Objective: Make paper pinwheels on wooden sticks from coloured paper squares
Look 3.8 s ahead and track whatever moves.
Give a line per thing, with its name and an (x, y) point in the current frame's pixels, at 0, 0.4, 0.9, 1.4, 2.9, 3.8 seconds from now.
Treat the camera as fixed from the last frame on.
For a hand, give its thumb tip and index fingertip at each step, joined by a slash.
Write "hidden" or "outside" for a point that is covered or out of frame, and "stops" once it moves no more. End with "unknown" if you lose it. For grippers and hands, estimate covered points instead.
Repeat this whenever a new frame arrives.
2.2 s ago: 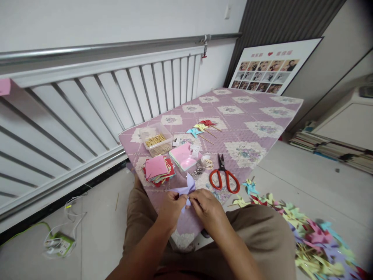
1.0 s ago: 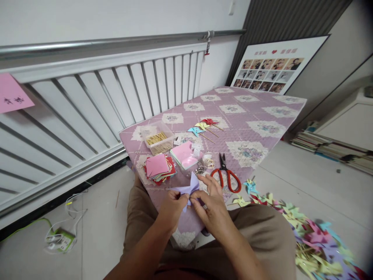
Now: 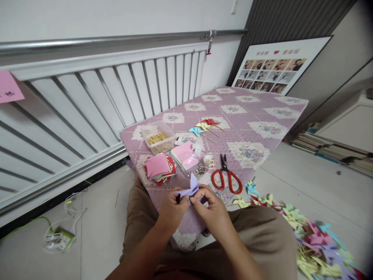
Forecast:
purple paper pinwheel: (191, 191) (193, 192) (194, 195) (194, 198) (192, 190) (178, 186)
left hand: (187, 196)/(191, 197) (187, 196)/(190, 199) (186, 200)/(188, 198) (186, 201)/(187, 200) (187, 192)/(191, 194) (178, 183)/(179, 184)
right hand: (193, 197)/(195, 202) (192, 197)/(200, 192) (190, 198)/(189, 198) (192, 199)/(190, 199) (190, 188)/(188, 189) (196, 182)/(196, 189)

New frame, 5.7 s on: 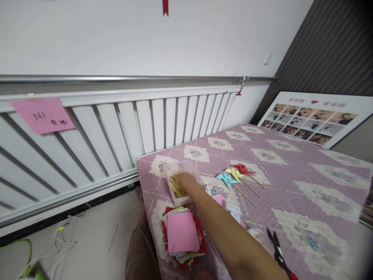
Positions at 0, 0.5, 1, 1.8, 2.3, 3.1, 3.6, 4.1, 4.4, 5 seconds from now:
purple paper pinwheel: hidden hidden outside outside (223, 268) (222, 279) outside outside outside outside
wooden stick: hidden hidden (208, 225) outside outside outside outside outside outside outside
right hand: (178, 183)/(180, 180) (176, 176)/(178, 174) (202, 210)/(205, 213) outside outside outside outside outside outside outside

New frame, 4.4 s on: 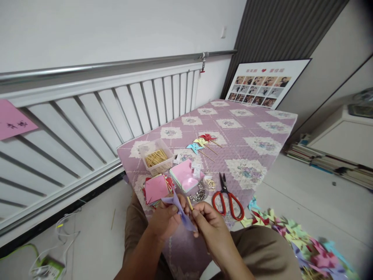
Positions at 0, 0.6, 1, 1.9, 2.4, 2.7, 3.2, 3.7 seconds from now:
purple paper pinwheel: (180, 209) (179, 214) (177, 215) stops
wooden stick: (191, 207) (185, 212) (181, 214) stops
left hand: (178, 206)/(180, 208) (179, 211)/(177, 212) (177, 214)/(176, 215) (176, 213)/(174, 216) stops
right hand: (192, 207)/(191, 215) (185, 213)/(189, 220) (182, 217)/(187, 225) (181, 219)/(186, 227) (182, 219)/(186, 227) (182, 218)/(184, 226) stops

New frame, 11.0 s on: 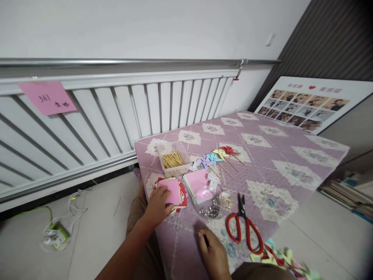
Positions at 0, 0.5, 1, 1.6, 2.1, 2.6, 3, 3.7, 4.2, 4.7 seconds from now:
pink paper square: (170, 191) (170, 191) (170, 191) (170, 190) (170, 189) (168, 185) (160, 182) (190, 220) (193, 233) (189, 228)
left hand: (171, 205)/(172, 193) (169, 203)/(172, 194) (169, 201)/(171, 195) (169, 200)/(171, 196) (169, 199)/(171, 195) (165, 193)/(169, 192) (159, 185)/(164, 183) (173, 220)/(185, 215) (178, 231)/(192, 228) (181, 226)/(178, 209)
right hand: (200, 233)/(198, 234) (200, 233)/(198, 235) (200, 234)/(198, 236) (200, 233)/(197, 234) (200, 233)/(197, 235) (201, 233)/(197, 235) (200, 233)/(197, 234) (202, 234)/(208, 219) (203, 238)/(200, 227) (205, 236)/(200, 230)

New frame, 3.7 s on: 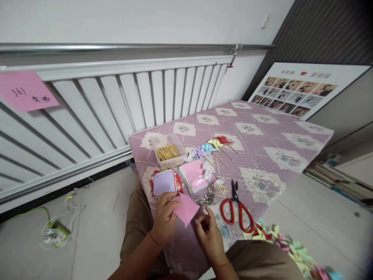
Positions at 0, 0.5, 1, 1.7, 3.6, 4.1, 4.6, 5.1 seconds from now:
pink paper square: (186, 208) (190, 219) (186, 216) (188, 217) (193, 220) (191, 219) (189, 220) (185, 217)
left hand: (170, 210)/(181, 205) (176, 219)/(189, 215) (179, 215)/(175, 199) (179, 213)/(184, 211) (191, 213)/(193, 211) (191, 214)/(192, 213) (189, 217)/(189, 215) (184, 215)/(184, 211)
right hand: (198, 220)/(204, 206) (200, 224)/(197, 214) (201, 222)/(196, 217) (201, 222)/(197, 217) (202, 222)/(204, 207) (205, 223)/(202, 222) (234, 215)/(233, 212) (232, 215)/(238, 208)

